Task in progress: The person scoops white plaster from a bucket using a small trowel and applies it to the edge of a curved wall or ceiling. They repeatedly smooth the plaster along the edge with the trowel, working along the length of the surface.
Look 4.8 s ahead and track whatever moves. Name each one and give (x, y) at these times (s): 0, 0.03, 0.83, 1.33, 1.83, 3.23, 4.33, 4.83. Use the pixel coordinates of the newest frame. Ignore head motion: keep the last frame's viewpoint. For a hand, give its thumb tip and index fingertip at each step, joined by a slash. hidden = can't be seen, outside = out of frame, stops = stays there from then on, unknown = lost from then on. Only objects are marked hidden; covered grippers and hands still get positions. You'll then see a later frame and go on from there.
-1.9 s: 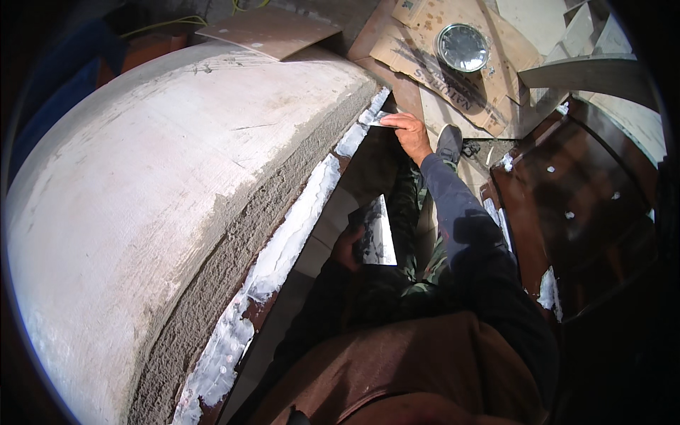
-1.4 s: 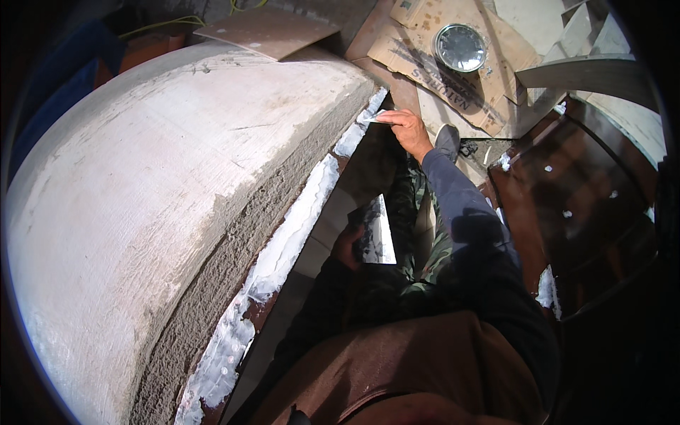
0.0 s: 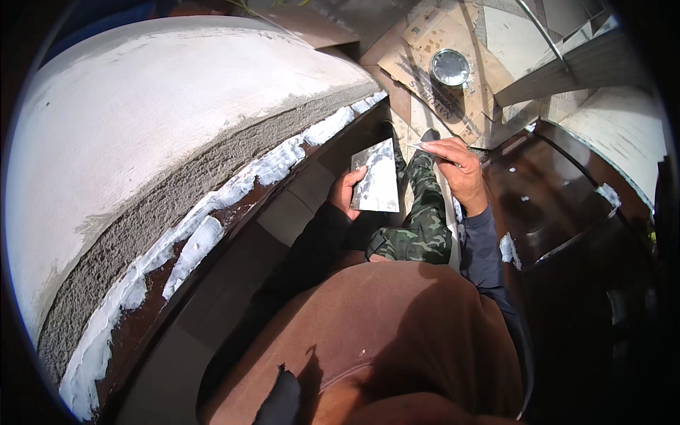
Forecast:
wide metal scraper blade with putty: (376, 177) (377, 178) (449, 148) outside (537, 269) outside outside (291, 419)
smaller metal scraper blade: (427, 149) (429, 153) hidden hidden hidden hidden outside outside
left hand: (361, 170)/(373, 163) (363, 170)/(374, 161) (336, 103)/(428, 70) unknown
right hand: (438, 165)/(423, 148) (447, 170)/(429, 153) (550, 397)/outside unknown

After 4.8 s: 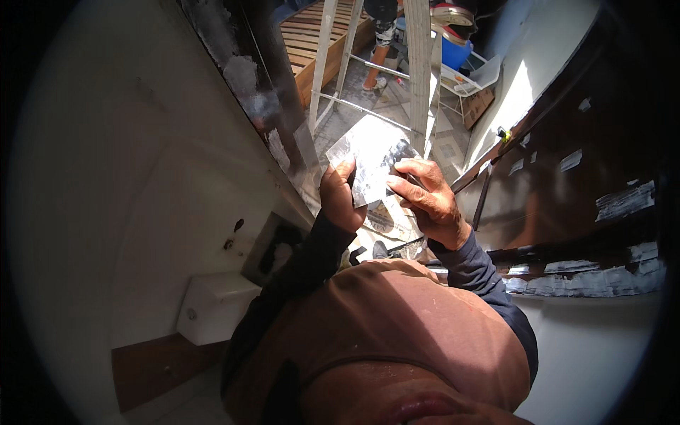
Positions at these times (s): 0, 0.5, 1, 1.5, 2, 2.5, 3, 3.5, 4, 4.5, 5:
wide metal scraper blade with putty: (364, 157) (344, 220) (258, 272) (266, 293) (266, 283) (249, 262) (232, 274) (243, 258) (276, 234) (257, 241) (251, 255)
smaller metal scraper blade: (402, 168) (417, 202) (357, 196) (367, 187) (350, 206) (359, 164) (349, 191) (345, 191) (324, 197) (329, 84) (332, 66)
left hand: (348, 158)/(360, 150) (321, 193)/(340, 194) (237, 265)/(253, 256) (251, 300)/(259, 282) (253, 293)/(265, 278) (246, 271)/(234, 262) (249, 290)/(221, 272) (225, 263)/(230, 249) (257, 229)/(264, 215) (247, 246)/(245, 235) (252, 269)/(238, 251)
right hand: (406, 199)/(396, 181) (432, 187)/(426, 182) (365, 187)/(357, 176) (372, 182)/(363, 176) (355, 202)/(342, 201) (368, 162)/(350, 155) (361, 190)/(339, 185) (355, 199)/(334, 187) (350, 223)/(328, 230) (339, 111)/(320, 109) (327, 94)/(315, 95)

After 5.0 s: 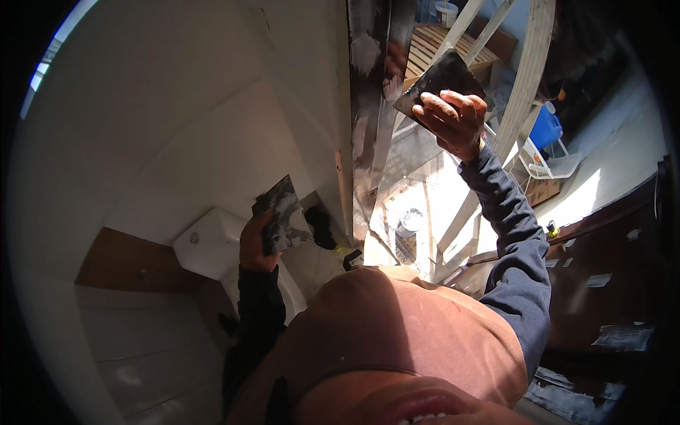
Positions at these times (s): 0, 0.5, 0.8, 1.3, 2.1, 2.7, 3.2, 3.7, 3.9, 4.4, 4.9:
smaller metal scraper blade: (439, 89) (433, 100) (432, 107) (422, 111) (425, 106) (443, 71) (428, 113) (423, 112) (421, 110) (431, 100) (424, 179)
left hand: (276, 228)/(272, 206) (273, 224)/(270, 206) (279, 238)/(270, 208) (276, 228)/(266, 207) (280, 240)/(269, 210) (281, 241)/(269, 206) (280, 238)/(269, 202) (285, 234)/(273, 202) (286, 235)/(273, 200) (286, 234)/(271, 203) (264, 219)/(274, 210)
right hand: (423, 112)/(413, 107) (413, 127)/(405, 121) (413, 127)/(404, 123) (405, 136)/(397, 131) (406, 131)/(395, 126) (430, 98)/(417, 84) (405, 136)/(401, 135) (409, 136)/(395, 128) (407, 136)/(403, 126) (412, 124)/(403, 117) (425, 184)/(427, 171)

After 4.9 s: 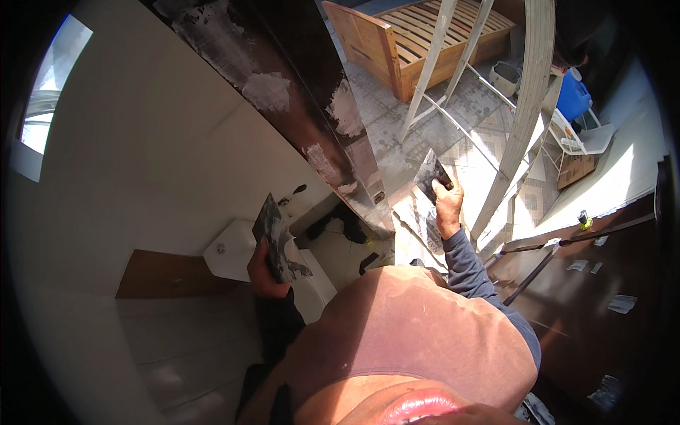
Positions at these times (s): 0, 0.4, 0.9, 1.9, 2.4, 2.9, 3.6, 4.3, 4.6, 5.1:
wide metal scraper blade with putty: (279, 240) (298, 251) (306, 263) (377, 245) (349, 255) (307, 307) (313, 305) (314, 305) (314, 306) (314, 299)
smaller metal scraper blade: (432, 177) (414, 217) (404, 222) (415, 216) (425, 180) (349, 75) (347, 68) (347, 80) (371, 94) (379, 69)
left hand: (260, 242)/(270, 231) (282, 253)/(297, 243) (290, 268)/(299, 256) (366, 231)/(371, 227) (339, 252)/(346, 249) (298, 304)/(308, 313) (304, 306)/(305, 304) (304, 304)/(308, 303) (303, 305)/(307, 304) (304, 297)/(306, 296)
right hand: (434, 182)/(435, 168) (420, 216)/(419, 203) (408, 223)/(401, 212) (435, 226)/(415, 226) (434, 187)/(424, 172) (370, 97)/(354, 71) (373, 93)/(352, 63) (369, 107)/(354, 74) (385, 109)/(369, 90) (391, 84)/(374, 57)

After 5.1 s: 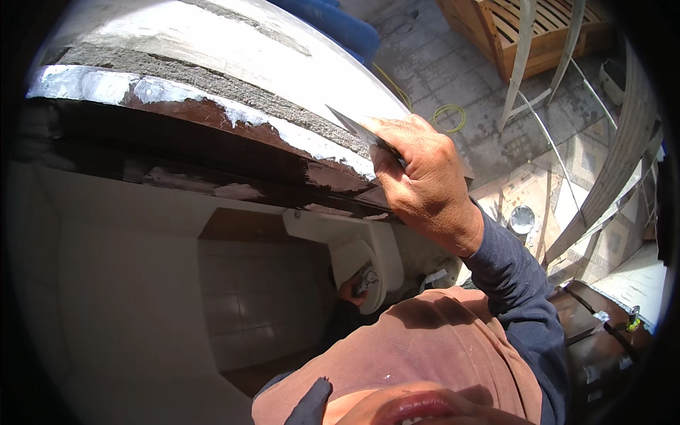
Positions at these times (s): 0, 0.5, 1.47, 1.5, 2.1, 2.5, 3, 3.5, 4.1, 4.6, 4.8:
smaller metal scraper blade: (363, 134) (347, 168) (332, 170) (350, 173) (374, 186) (349, 164) (354, 187) (366, 182) (393, 184) (373, 177) (424, 186)
right hand: (381, 153)/(356, 120) (374, 190)/(347, 159) (376, 196)/(351, 167) (382, 200)/(355, 171) (398, 202)/(381, 175) (380, 193)/(358, 162) (371, 204)/(354, 171) (393, 205)/(370, 172) (400, 196)/(387, 171) (398, 202)/(378, 174) (434, 204)/(421, 181)

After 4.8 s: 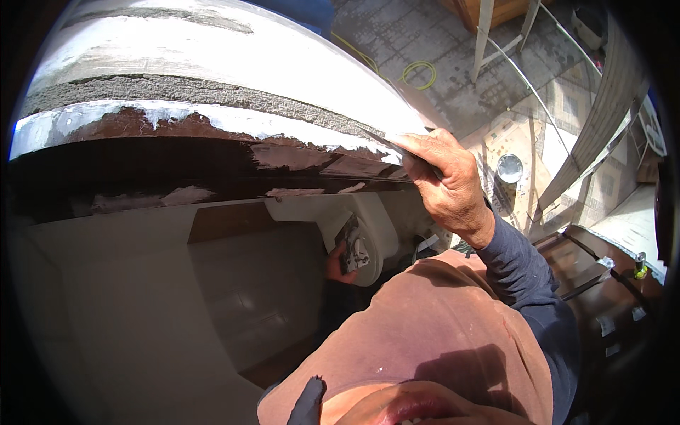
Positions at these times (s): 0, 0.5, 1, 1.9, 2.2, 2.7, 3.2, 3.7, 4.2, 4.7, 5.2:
wide metal scraper blade with putty: (353, 245) (366, 241) (365, 236) (354, 278) (353, 273) (353, 274) (354, 273) (351, 273) (350, 269) stops
smaller metal scraper blade: (395, 148) (409, 229) (422, 251) (383, 165) (366, 156) (380, 157) (396, 145) (397, 154) (362, 164) (371, 164) (358, 150)
left hand: (340, 243)/(348, 237) (355, 231)/(363, 220) (352, 231)/(361, 223) (356, 285)/(349, 275) (347, 274)/(349, 271) (345, 273)/(348, 271) (349, 274)/(349, 271) (342, 271)/(346, 270) (341, 268)/(344, 267) stops
right hand: (411, 166)/(391, 142) (428, 235)/(401, 238) (443, 241)/(417, 248) (397, 179)/(380, 152) (387, 176)/(367, 151) (395, 174)/(375, 146) (413, 165)/(399, 142) (406, 173)/(390, 148) (381, 176)/(358, 149) (400, 181)/(376, 155) (378, 173)/(359, 141)

